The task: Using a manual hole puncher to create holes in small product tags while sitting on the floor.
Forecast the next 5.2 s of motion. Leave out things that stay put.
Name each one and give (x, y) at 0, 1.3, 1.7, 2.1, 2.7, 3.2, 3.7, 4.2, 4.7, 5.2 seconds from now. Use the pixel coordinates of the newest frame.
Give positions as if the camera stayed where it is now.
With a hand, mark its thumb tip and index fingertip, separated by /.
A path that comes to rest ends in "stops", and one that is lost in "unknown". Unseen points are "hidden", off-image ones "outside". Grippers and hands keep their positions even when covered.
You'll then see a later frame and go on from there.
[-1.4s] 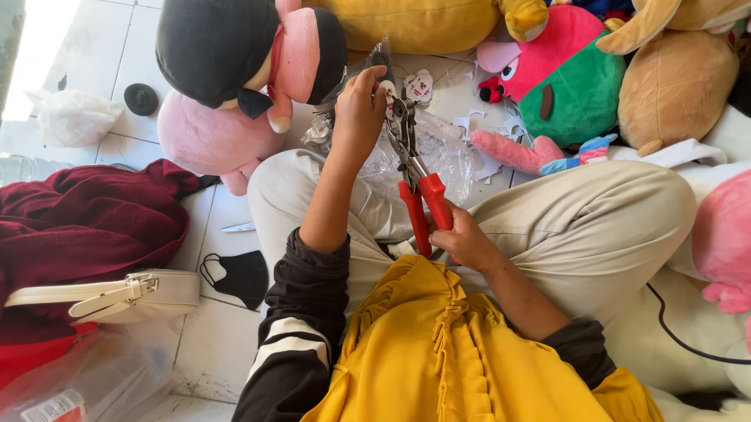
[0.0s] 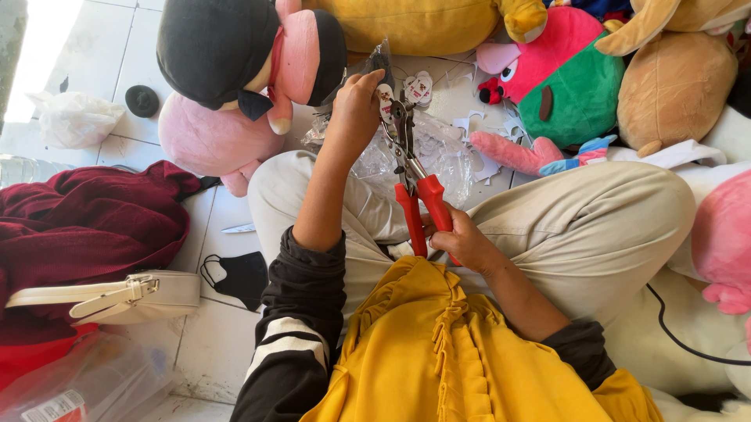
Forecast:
red-handled hole punch pliers: (414, 175) (413, 175) (415, 173) (418, 171) (439, 157) (437, 153) (443, 158) (436, 154) stops
white oval product tag: (385, 98) (384, 100) (386, 99) (392, 96) (425, 67) (429, 68) (442, 70) (428, 71) stops
left hand: (370, 94)/(381, 71) (369, 92)/(378, 71) (368, 93)/(380, 74) (382, 92)/(364, 73) (473, 216)/(453, 185) (466, 210)/(451, 180) (461, 211)/(453, 185) stops
right hand: (434, 241)/(415, 214) (430, 237)/(418, 219) (431, 235)/(425, 222) (430, 230)/(433, 222) (441, 215)/(455, 179) (425, 234)/(457, 180) (418, 234)/(428, 199) (421, 225)/(433, 193) (429, 222)/(443, 193) (429, 221)/(441, 193)

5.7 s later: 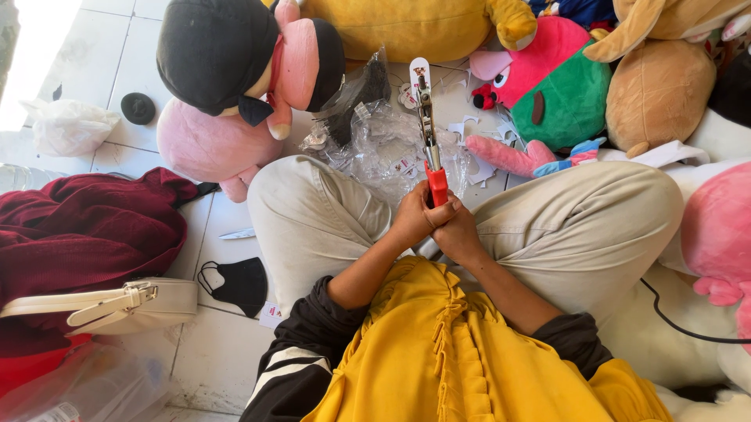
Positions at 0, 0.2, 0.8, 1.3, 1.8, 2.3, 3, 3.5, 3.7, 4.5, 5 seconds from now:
red-handled hole punch pliers: (433, 158) (433, 157) (427, 163) (425, 163) (434, 162) (430, 161) (425, 162) (424, 165) (423, 166) (462, 155) (458, 153)
white oval product tag: (420, 76) (420, 75) (411, 80) (406, 82) (417, 70) (413, 76) (407, 82) (401, 80) (402, 80) (428, 80) (417, 87)
left hand: (458, 206)/(443, 191) (458, 207)/(444, 191) (462, 212)/(453, 189) (461, 211)/(450, 193) (383, 131)/(400, 119) (406, 88)/(418, 77) (400, 93)/(413, 86) (393, 88)/(410, 79) (394, 90)/(411, 79) (420, 83)/(418, 76) (417, 90)/(409, 93)
right hand: (424, 223)/(432, 198) (424, 223)/(431, 200) (425, 227)/(427, 208) (426, 231)/(426, 214) (428, 240)/(422, 221) (429, 245)/(416, 221) (429, 253)/(404, 217) (426, 256)/(403, 216) (420, 255)/(409, 220) (436, 222)/(425, 207) (429, 219)/(426, 196)

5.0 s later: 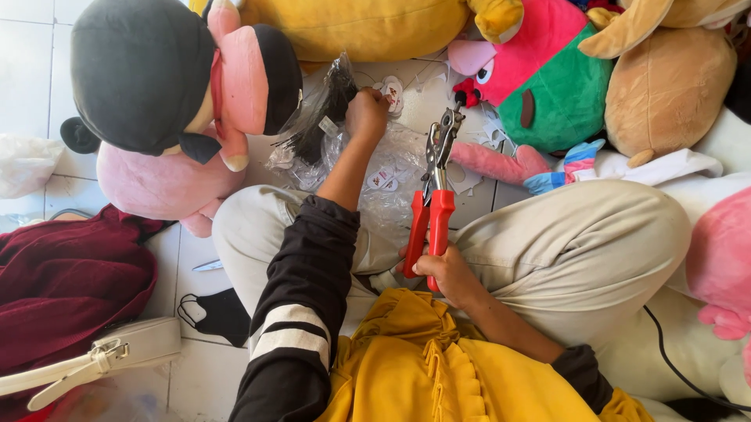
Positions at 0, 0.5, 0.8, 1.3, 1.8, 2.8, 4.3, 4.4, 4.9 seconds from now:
red-handled hole punch pliers: (437, 189) (434, 192) (437, 194) (430, 189) (425, 194) (420, 197) (373, 241) stops
white oval product tag: hidden hidden hidden hidden hidden (367, 182) (329, 160) stops
left hand: (390, 98)/(383, 100) (380, 100)/(375, 96) (384, 151)/(389, 144) (375, 190)/(367, 185) (379, 189)/(365, 184) (363, 184)/(361, 183) (314, 152)/(308, 139) (313, 151)/(307, 142) (322, 152)/(319, 142)
right hand: (407, 270)/(404, 235) (400, 277)/(407, 246) (404, 274)/(407, 243) (413, 272)/(411, 244) (401, 281)/(411, 244) (395, 284)/(409, 244) (399, 329)/(385, 291) (399, 331)/(384, 290) (401, 333)/(378, 288)

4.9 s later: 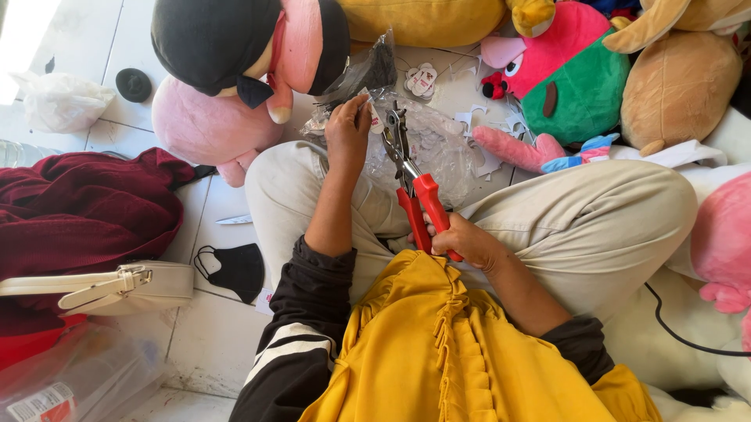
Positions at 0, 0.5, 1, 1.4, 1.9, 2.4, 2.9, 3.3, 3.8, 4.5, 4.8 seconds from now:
red-handled hole punch pliers: (411, 176) (408, 179) (409, 179) (408, 179) (407, 179) (408, 179) (408, 179) (408, 179) (420, 162) (413, 171) (412, 172)
white oval product tag: (372, 116) (373, 118) (374, 119) (376, 120) (377, 121) (377, 120) (377, 120) (377, 120) (392, 85) (372, 91) (370, 93)
left hand: (367, 105)/(366, 96) (369, 106)/(368, 98) (370, 105)/(371, 97) (373, 107)/(374, 99) (374, 107)/(374, 100) (374, 108)/(373, 100) (374, 108)/(374, 100) (373, 107)/(373, 98) (370, 108)/(371, 95) (363, 106)/(381, 92) (364, 107)/(379, 94)
right hand: (428, 261)/(407, 227) (430, 261)/(415, 234) (434, 261)/(417, 232) (438, 257)/(423, 228) (431, 252)/(420, 230) (418, 255)/(413, 236) (421, 254)/(412, 231) (419, 253)/(415, 234) (428, 235)/(428, 211) (427, 222)/(437, 183) (424, 224)/(431, 184)

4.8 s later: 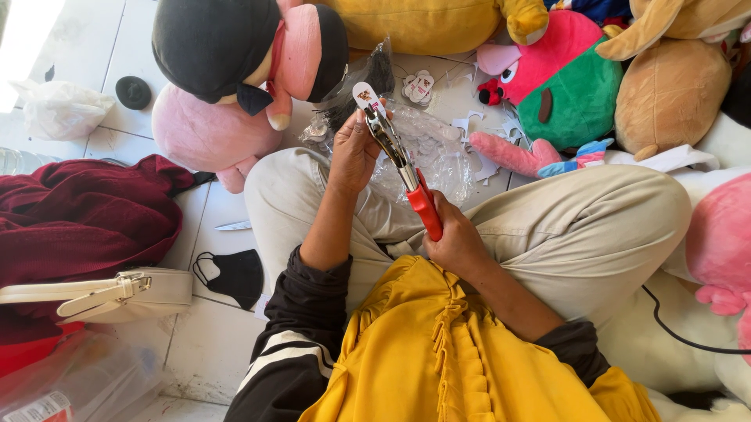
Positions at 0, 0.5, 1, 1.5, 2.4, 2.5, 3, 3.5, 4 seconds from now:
red-handled hole punch pliers: (410, 178) (409, 177) (408, 178) (407, 178) (409, 177) (411, 175) (437, 159) (438, 157) (427, 157)
white oval product tag: (367, 101) (369, 99) (369, 100) (373, 100) (374, 100) (377, 98) (423, 66) (429, 62) (410, 66)
left hand: (362, 115)/(376, 102) (361, 114)/(377, 106) (364, 112)/(382, 108) (365, 116)/(382, 113) (368, 115)/(386, 110) (368, 115)/(386, 110) (470, 219)/(435, 162) (471, 216)/(458, 184) (458, 211)/(446, 182)
right hand: (421, 230)/(428, 190) (425, 242)/(423, 209) (422, 251)/(414, 233) (422, 256)/(413, 240) (423, 247)/(418, 230) (425, 242)/(421, 220) (435, 212)/(442, 182) (428, 215)/(451, 184) (447, 208)/(456, 177)

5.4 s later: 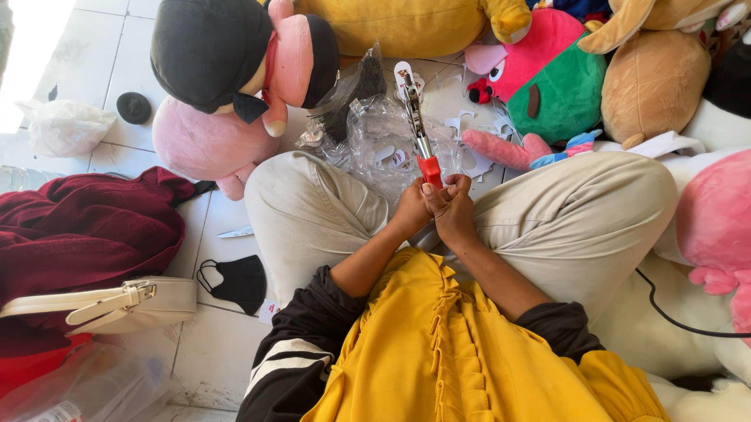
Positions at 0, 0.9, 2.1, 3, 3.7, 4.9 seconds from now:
red-handled hole punch pliers: (424, 149) (420, 153) (411, 174) (435, 165) stops
white oval product tag: (405, 80) (395, 82) (385, 103) (389, 103) (412, 75) (408, 84)
left hand: (447, 195)/(436, 188) (399, 161)/(447, 186) (381, 108)/(382, 115) (383, 109)/(387, 112) (409, 80)/(406, 78) (392, 190)/(388, 190)
right hand: (428, 184)/(448, 181) (414, 201)/(442, 179) (423, 231)/(419, 207) (432, 219)/(434, 205) (437, 213)/(441, 199) (432, 214)/(436, 199)

